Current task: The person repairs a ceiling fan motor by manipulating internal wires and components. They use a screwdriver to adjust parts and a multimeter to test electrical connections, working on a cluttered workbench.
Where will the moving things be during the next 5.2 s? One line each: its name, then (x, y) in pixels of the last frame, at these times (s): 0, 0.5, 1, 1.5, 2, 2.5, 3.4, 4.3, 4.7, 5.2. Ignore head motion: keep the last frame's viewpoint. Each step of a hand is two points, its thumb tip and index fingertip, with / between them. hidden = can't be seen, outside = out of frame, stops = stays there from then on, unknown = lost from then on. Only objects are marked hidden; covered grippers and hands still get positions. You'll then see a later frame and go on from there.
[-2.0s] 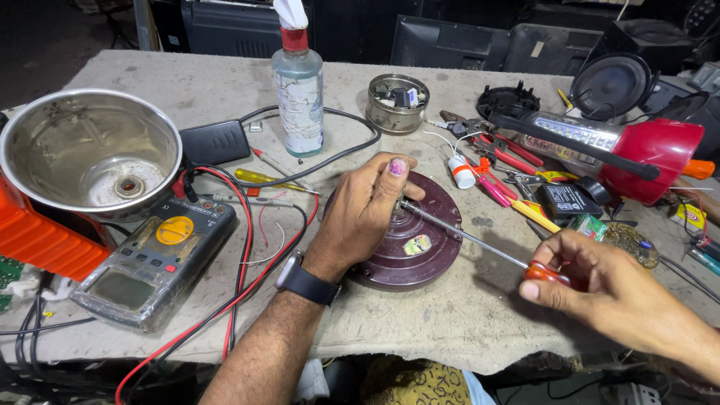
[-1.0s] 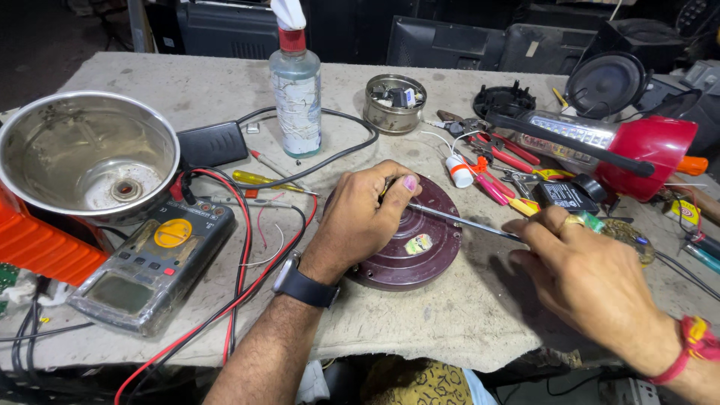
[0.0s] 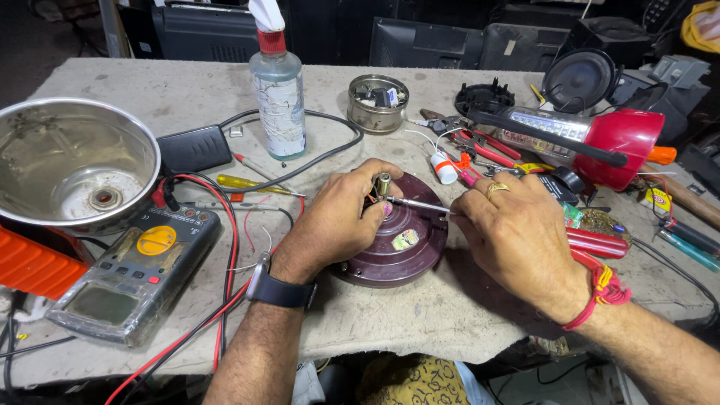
red-handled long screwdriver: (506, 220) (501, 216) (507, 213) (488, 235) (478, 222) (500, 187) (518, 176) (527, 170) (533, 164) (542, 161)
maroon ceiling fan motor: (381, 227) (381, 228) (378, 228) (378, 229) (365, 230) (384, 228) stops
white capacitor with orange clamp: (443, 168) (443, 168) (443, 168) (443, 168) (443, 168) (436, 170) (468, 156) (480, 172) (496, 167) (503, 156)
left hand: (382, 205)/(398, 173) (383, 206)/(398, 176) (386, 206)/(396, 180) (389, 207)/(400, 173) (370, 215)/(385, 179) (384, 149)/(398, 139) (464, 180)/(467, 143) (478, 193)/(495, 153) (493, 198)/(496, 147) (485, 185)/(509, 129)
right hand: (459, 220)/(466, 211) (456, 220)/(460, 212) (436, 215)/(444, 207) (421, 219)/(440, 214) (417, 203)/(423, 197) (458, 177)/(462, 172) (481, 160)/(482, 166) (486, 166)/(491, 140) (501, 155)/(496, 142) (507, 157)/(504, 134)

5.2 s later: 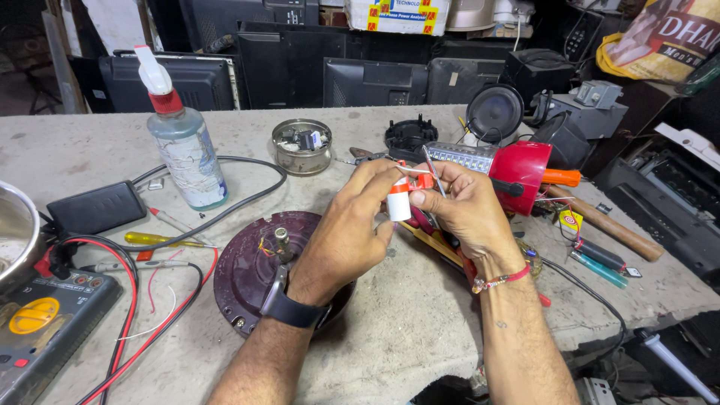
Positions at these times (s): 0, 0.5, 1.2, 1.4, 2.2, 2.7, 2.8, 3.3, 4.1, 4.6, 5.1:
red-handled long screwdriver: (444, 197) (387, 248) (365, 248) (364, 248) (364, 243) (448, 195) (437, 197) (383, 310) (383, 310) (388, 300) (389, 297)
white capacitor with orange clamp: (398, 198) (340, 271) (303, 265) (299, 273) (287, 264) (281, 262) (278, 264) (275, 267) (277, 267) (282, 262) (284, 261)
left hand: (389, 224)/(401, 172) (343, 311)/(312, 262) (321, 292)/(254, 211) (312, 293)/(270, 216) (299, 278)/(269, 217) (297, 280)/(263, 219) (296, 278)/(254, 214) (296, 281)/(245, 212) (296, 280)/(249, 214) (299, 279)/(263, 214) (304, 268)/(275, 224)
right hand: (411, 196)/(410, 172) (344, 259)/(330, 232) (306, 254)/(291, 232) (303, 259)/(292, 235) (300, 254)/(304, 227) (417, 221)/(417, 210) (403, 254)/(418, 225) (413, 353)/(421, 319) (410, 342)/(413, 322) (418, 328)/(424, 309) (431, 331)/(427, 319)

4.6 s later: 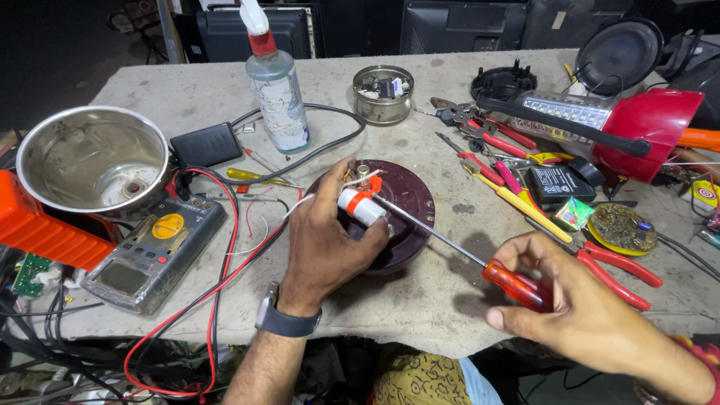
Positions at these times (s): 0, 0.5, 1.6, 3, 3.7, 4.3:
red-handled long screwdriver: (467, 254) (467, 252) (478, 250) (476, 265) (481, 258) (480, 257)
left hand: (380, 222)/(350, 156) (385, 213)/(360, 167) (388, 220)/(362, 172) stops
right hand: (498, 286)/(505, 268) (512, 291)/(507, 279) (514, 306)/(510, 273) (504, 276)/(495, 268) (517, 310)/(524, 279) (523, 283)/(524, 264)

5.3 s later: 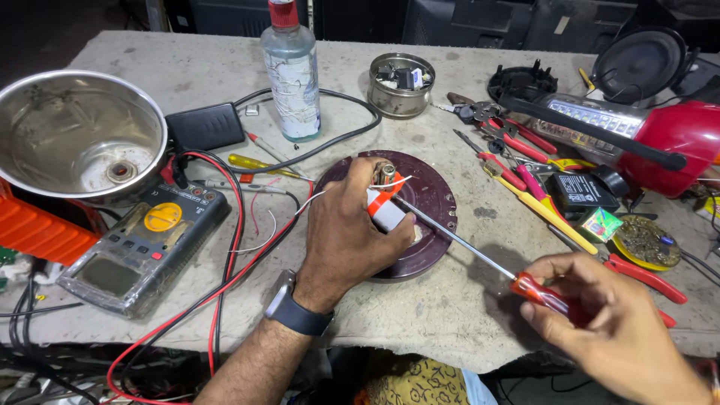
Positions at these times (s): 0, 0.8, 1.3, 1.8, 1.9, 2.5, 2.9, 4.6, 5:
red-handled long screwdriver: (495, 266) (491, 288) (525, 328) (528, 340) (533, 341) (553, 335) (550, 342) (544, 304) (555, 346)
maroon ceiling fan motor: (385, 216) (392, 227) (409, 257) (418, 262) (418, 262) (418, 261) (419, 261) (423, 255) (419, 261)
white capacitor with orange clamp: (386, 211) (387, 224) (411, 259) stops
left hand: (413, 218)/(385, 166) (404, 188)/(410, 182) (417, 159)/(382, 197) (449, 218)/(382, 211) (451, 202)/(386, 215) (456, 204)/(388, 214) (455, 204)/(387, 213) (455, 205)/(396, 229) (455, 207)/(388, 212)
right hand: (523, 313)/(526, 277) (528, 335)/(540, 309) (584, 388)/(582, 349) (576, 393)/(580, 348) (584, 393)/(593, 353) (607, 389)/(608, 346) (573, 358)/(573, 329) (565, 313)/(553, 308) (587, 362)/(574, 358)

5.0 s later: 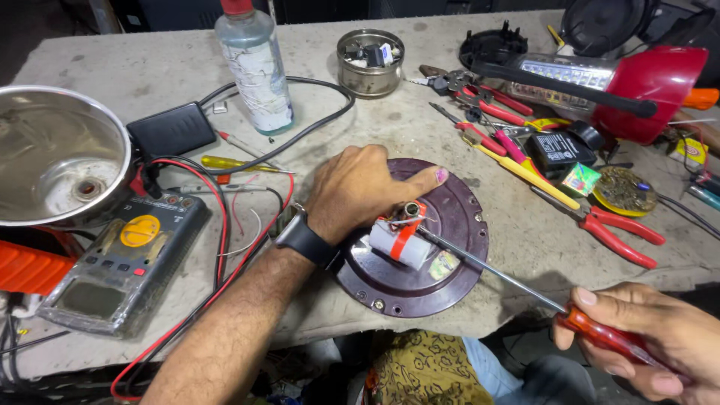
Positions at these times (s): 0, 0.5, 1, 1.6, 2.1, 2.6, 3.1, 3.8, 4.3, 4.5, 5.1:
red-handled long screwdriver: (549, 301) (547, 294) (539, 287) (542, 299) (539, 282) (532, 281) (531, 281) (530, 204) (508, 188) stops
white capacitor with orange clamp: (401, 243) (401, 243) (401, 243) (401, 243) (401, 243) (401, 243) (401, 243) (401, 243) (418, 223) (428, 221) (433, 203)
left hand: (438, 179)/(372, 193) (443, 175)/(375, 187) (435, 177)/(371, 197) (437, 176)/(372, 192) (432, 176)/(370, 190) (438, 186)/(369, 183) (451, 193)/(380, 193) (405, 168)/(349, 187) (383, 174)/(325, 195) (386, 173)/(328, 196) (376, 186)/(319, 199)
right hand: (581, 313)/(568, 310) (578, 300)/(570, 311) (588, 310)/(580, 289) (575, 328)/(566, 310) (580, 319)/(578, 284) (578, 318)/(552, 285) (595, 319)/(555, 285) (547, 232)/(559, 211) (414, 241)/(425, 199) (430, 234)/(430, 203) (450, 213)/(446, 170)

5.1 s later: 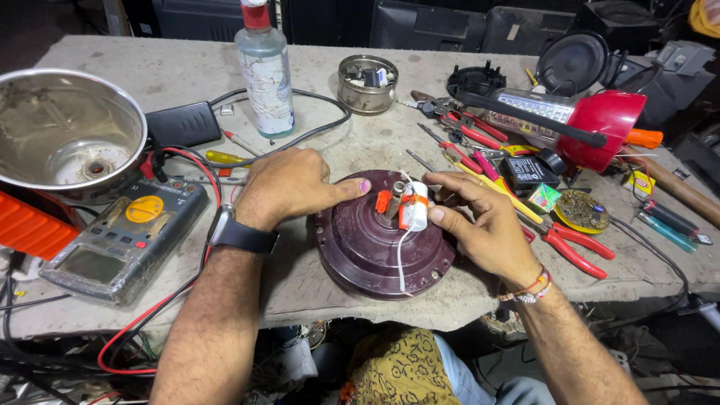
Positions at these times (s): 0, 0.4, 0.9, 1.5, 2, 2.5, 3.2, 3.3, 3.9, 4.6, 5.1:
white capacitor with orange clamp: (414, 207) (395, 187) (394, 188) (394, 184) (394, 187) (384, 187) (384, 188) (383, 188) (389, 190) (383, 187) (380, 187)
left hand: (365, 192)/(312, 201) (366, 185)/(379, 169) (381, 218)/(391, 181) (376, 206)/(393, 176) (403, 231)/(413, 184) (401, 230)/(399, 179) (400, 231)/(401, 183) (398, 232)/(400, 184) (405, 232)/(411, 180) (401, 226)/(400, 179) (402, 229)/(398, 178)
right hand: (429, 219)/(428, 182) (424, 205)/(415, 189) (426, 184)/(426, 182) (408, 198)/(424, 184) (418, 193)/(430, 192) (439, 196)/(440, 201) (418, 187)/(407, 157) (412, 187)/(401, 167) (433, 192)/(433, 187) (416, 184)/(423, 160) (415, 183)/(412, 162)

